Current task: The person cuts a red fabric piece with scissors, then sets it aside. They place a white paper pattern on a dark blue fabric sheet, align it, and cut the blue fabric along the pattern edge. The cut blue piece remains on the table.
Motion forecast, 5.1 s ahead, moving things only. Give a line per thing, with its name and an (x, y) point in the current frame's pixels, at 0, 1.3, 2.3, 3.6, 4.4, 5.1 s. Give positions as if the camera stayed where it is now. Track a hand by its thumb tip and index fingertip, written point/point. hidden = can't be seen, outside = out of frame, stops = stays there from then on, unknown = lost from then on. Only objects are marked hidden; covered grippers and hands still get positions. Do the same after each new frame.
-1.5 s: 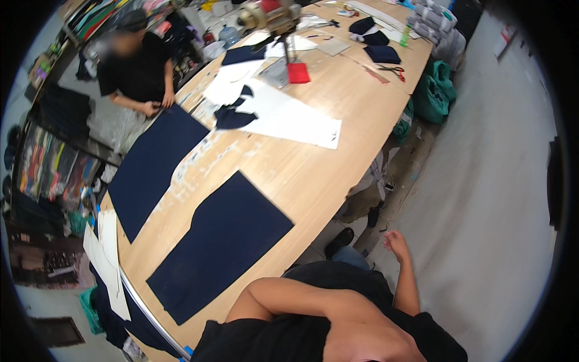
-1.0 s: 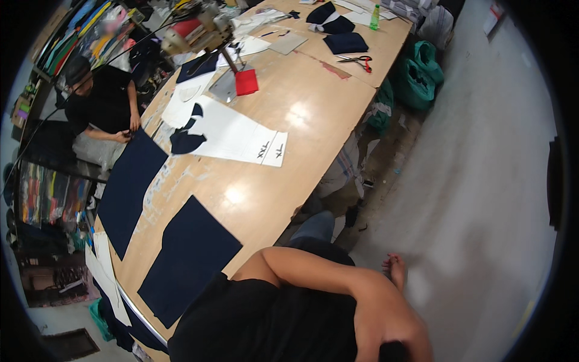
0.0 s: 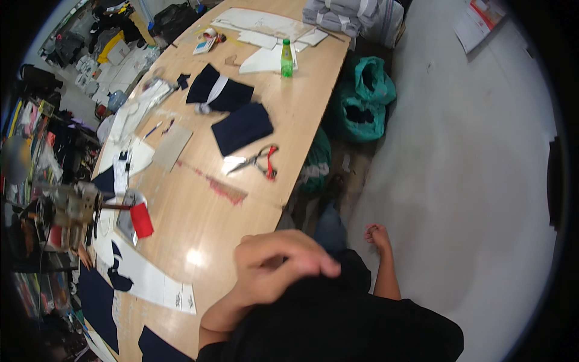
stack of worn paper patterns: (267, 24) (271, 6) (263, 15) (260, 16) (259, 14) (254, 17)
left hand: (308, 252)/(321, 261) (283, 98)/(272, 97) stops
right hand: (368, 223)/(366, 225) (299, 7)/(298, 6) (289, 36)/(281, 31) (280, 47)/(284, 36) (290, 37)/(289, 38) (287, 53)/(279, 49)

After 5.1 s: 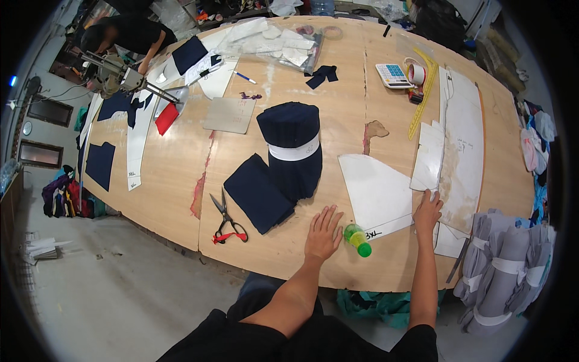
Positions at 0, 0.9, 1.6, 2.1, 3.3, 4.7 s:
stack of worn paper patterns: (457, 149) (480, 187) (483, 185) (483, 175) (456, 155) (455, 155)
left hand: (340, 228)/(341, 212) (336, 226)/(338, 211) (336, 226)/(339, 211) (336, 227)/(339, 212) (345, 227)/(345, 210) (340, 231)/(342, 224)
right hand: (424, 205)/(429, 191) (494, 226)/(496, 208) (505, 227)/(508, 211) (504, 228)/(508, 212) (469, 214)/(468, 191) (459, 272)/(464, 260)

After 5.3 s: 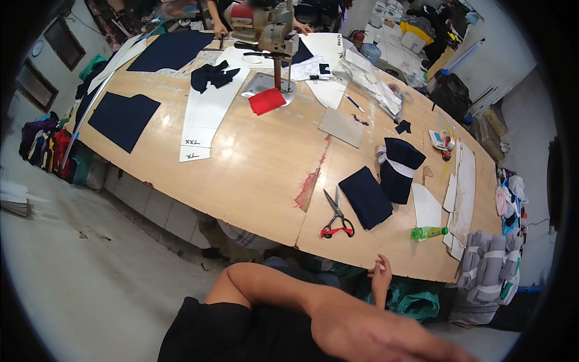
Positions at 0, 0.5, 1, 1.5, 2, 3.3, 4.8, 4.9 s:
dark blue fabric panel: (124, 119) (124, 119) (124, 119) (124, 119) (124, 119) (126, 126) stops
white XL 54x72 paper pattern: (324, 49) (324, 49) (324, 49) (324, 49) (324, 49) (215, 94) (199, 154) (197, 154)
red-handled scissors: (338, 215) (333, 213) (336, 213) (326, 216) stops
right hand: (378, 263)/(379, 256) (328, 231)/(338, 218) (332, 230)/(342, 215) (224, 188)/(223, 173) (176, 157)/(179, 149) (172, 109)/(187, 106) (158, 213)/(166, 218) (159, 212)/(167, 216)

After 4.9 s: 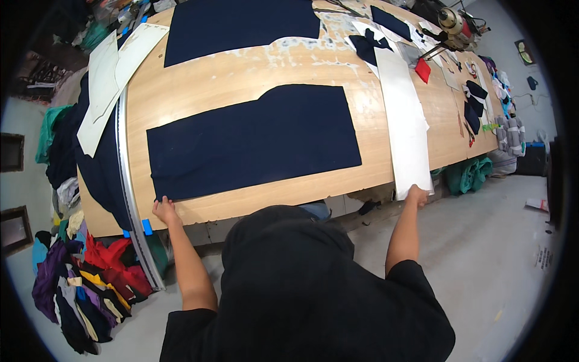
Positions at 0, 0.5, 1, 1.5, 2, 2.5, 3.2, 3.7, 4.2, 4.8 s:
dark blue fabric panel: (258, 142) (256, 139) (250, 139) (179, 90) (293, 127) (293, 130) (280, 139) (279, 138) (285, 136) (286, 140)
left hand: (165, 196)/(156, 199) (166, 201)/(163, 193) (141, 182)/(141, 176) outside (319, 159)/(326, 153) (192, 157)/(182, 156) (188, 185)/(181, 192) (197, 179)/(193, 189) (180, 176)/(185, 180) (173, 188)/(179, 191)
right hand: (414, 188)/(422, 186) (346, 164)/(338, 148) (352, 155)/(350, 147) (286, 192)/(283, 182) (289, 183)/(284, 178) (384, 157)/(389, 158) (376, 159)/(384, 166) (382, 152)/(382, 158) (387, 147)/(388, 153) (389, 158)/(390, 165)

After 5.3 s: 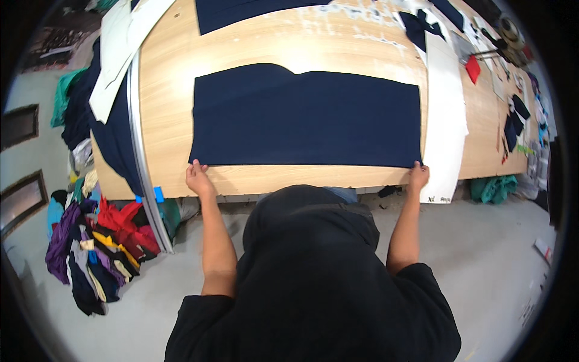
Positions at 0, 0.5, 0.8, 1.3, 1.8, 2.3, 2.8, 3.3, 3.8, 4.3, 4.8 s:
dark blue fabric panel: (308, 119) (303, 118) (305, 119) (304, 116) (293, 143) (296, 76) (298, 113) (301, 121) stops
white XL 54x72 paper pattern: (447, 118) (447, 118) (447, 118) (447, 118) (447, 118) (447, 118) (447, 118) (447, 118) (447, 118) (445, 123) (460, 134)
left hand: (194, 160)/(196, 161) (198, 165)/(197, 169) (200, 161)/(197, 165) (201, 158)/(200, 160) (123, 154)/(119, 151) (100, 119)/(93, 121) (187, 161)/(180, 163) (226, 152)/(219, 142) unknown
right hand: (416, 160)/(417, 167) (421, 156)/(421, 164) (415, 159)/(419, 165) (413, 150)/(414, 154) (474, 143)/(477, 134) (475, 108)/(477, 99) (407, 148)/(404, 143) (364, 126)/(371, 114) (369, 131)/(380, 119) (424, 188)/(428, 200) (464, 200)/(469, 197)

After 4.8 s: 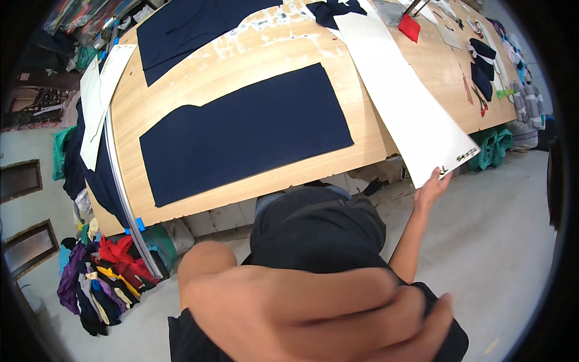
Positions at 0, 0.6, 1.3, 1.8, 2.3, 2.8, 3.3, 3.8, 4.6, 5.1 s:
white XL 54x72 paper pattern: (403, 95) (455, 94) (208, 157) (220, 146) (222, 144) (218, 150) (224, 145) (223, 144) (218, 151) (230, 140)
left hand: (414, 325)/(444, 304) (264, 128)/(285, 133) (180, 192)/(185, 184) (181, 190)/(181, 194) (182, 195)/(183, 198) (184, 197)/(186, 197) (182, 197)/(184, 198) (182, 197)/(184, 197) (186, 197)/(189, 197) (182, 200)/(185, 203)
right hand: (439, 167)/(446, 162) (522, 245)/(531, 237) (350, 114)/(352, 98) (329, 120)/(336, 115) (329, 119)/(339, 109) (330, 127)/(344, 114) (330, 129)/(341, 115) (330, 132)/(340, 118) (339, 134)/(348, 122) (337, 128)/(344, 116)

